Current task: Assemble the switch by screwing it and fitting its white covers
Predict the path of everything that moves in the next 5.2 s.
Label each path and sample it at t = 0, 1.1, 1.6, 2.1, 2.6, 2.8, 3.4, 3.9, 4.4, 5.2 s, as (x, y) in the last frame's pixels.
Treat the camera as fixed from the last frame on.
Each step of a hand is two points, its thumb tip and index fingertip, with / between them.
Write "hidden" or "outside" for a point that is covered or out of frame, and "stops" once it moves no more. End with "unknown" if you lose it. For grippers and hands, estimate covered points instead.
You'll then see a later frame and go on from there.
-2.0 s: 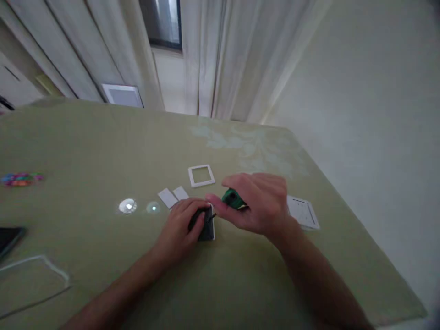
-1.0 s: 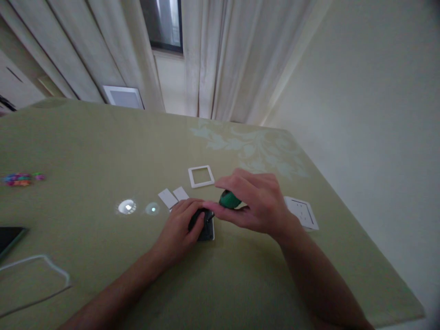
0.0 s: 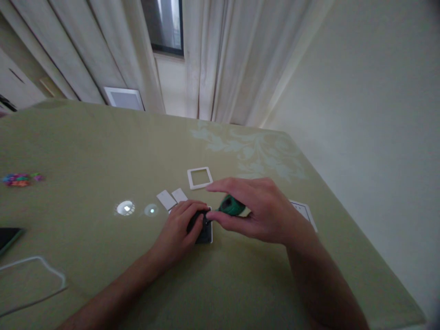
green-handled screwdriver: (230, 206) (221, 199) (216, 200) (215, 209) (218, 198) (216, 201) (216, 198) (219, 193) (283, 163) (234, 216)
switch box with dark inner plate: (202, 227) (203, 228) (203, 228) (202, 229) (202, 229) (202, 229) (202, 229) (201, 229) (210, 248) (213, 268)
white rectangular rocker cover: (166, 200) (166, 200) (166, 200) (166, 200) (166, 200) (166, 200) (166, 200) (166, 200) (166, 200) (200, 256)
left hand: (203, 216)/(210, 211) (203, 215)/(209, 213) (205, 215)/(210, 213) (205, 216)/(210, 213) (203, 215)/(209, 213) (204, 215)/(209, 212) (203, 215)/(208, 214) (204, 215)/(210, 214) (209, 223)/(212, 213) (202, 259)/(203, 242)
right hand: (214, 212)/(210, 198) (206, 214)/(208, 194) (203, 220)/(204, 190) (205, 227)/(203, 208) (205, 227)/(208, 207) (202, 229)/(204, 210) (205, 225)/(202, 213) (202, 230)/(211, 207) (256, 170)/(253, 159) (218, 218)/(220, 208)

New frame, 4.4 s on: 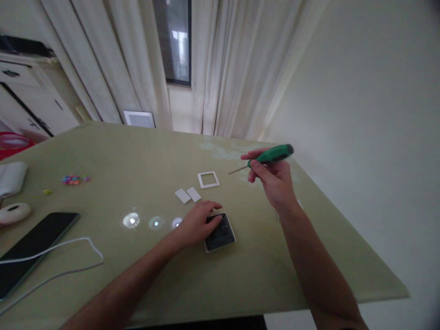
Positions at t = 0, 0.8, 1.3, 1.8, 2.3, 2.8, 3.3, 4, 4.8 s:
green-handled screwdriver: (267, 157) (237, 206) (235, 209) (235, 208) (234, 206) (234, 204) (233, 205) (238, 204) (237, 204)
switch box with dark inner plate: (219, 232) (222, 243) (222, 243) (222, 243) (222, 243) (222, 243) (222, 243) (222, 243) (216, 238)
white rectangular rocker cover: (182, 195) (213, 236) (213, 235) (213, 238) (215, 241) (217, 243) (216, 246) (219, 252) (219, 252)
white rectangular rocker cover: (194, 194) (194, 194) (194, 194) (194, 194) (194, 194) (194, 194) (194, 194) (223, 239) (218, 232)
left hand: (217, 213)/(219, 207) (213, 239)/(213, 227) (211, 241)/(212, 231) (207, 243)/(210, 230) (209, 244)/(217, 239) (208, 245)/(213, 243) (212, 235)/(210, 237) (223, 248)/(224, 233) (219, 242)/(219, 230)
right hand: (250, 161)/(248, 156) (225, 206)/(226, 200) (224, 210)/(224, 204) (223, 210)/(224, 204) (221, 207)/(223, 200) (222, 204)/(222, 195) (221, 204)/(222, 196) (226, 204)/(227, 200) (225, 202)/(226, 199)

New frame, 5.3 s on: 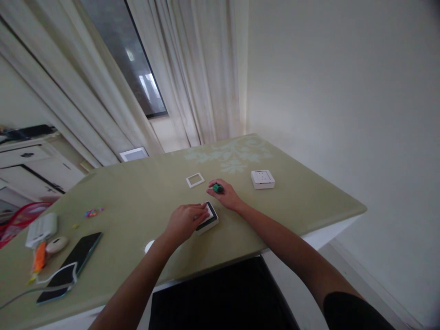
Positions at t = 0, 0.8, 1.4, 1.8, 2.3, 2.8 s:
switch box with dark inner plate: (206, 217) (202, 222) (205, 219) (204, 214) (239, 184) (247, 182)
white rectangular rocker cover: (200, 217) (200, 217) (201, 218) (200, 213) (236, 181) (243, 180)
white rectangular rocker cover: (207, 214) (204, 217) (207, 215) (206, 210) (241, 181) (249, 179)
white square cover frame: (195, 180) (193, 185) (204, 216) (203, 212) (239, 181) (246, 179)
left hand: (208, 212)/(211, 214) (197, 188)/(194, 188) (206, 227)/(204, 209) (204, 221)/(203, 202) (224, 180)/(223, 174) unknown

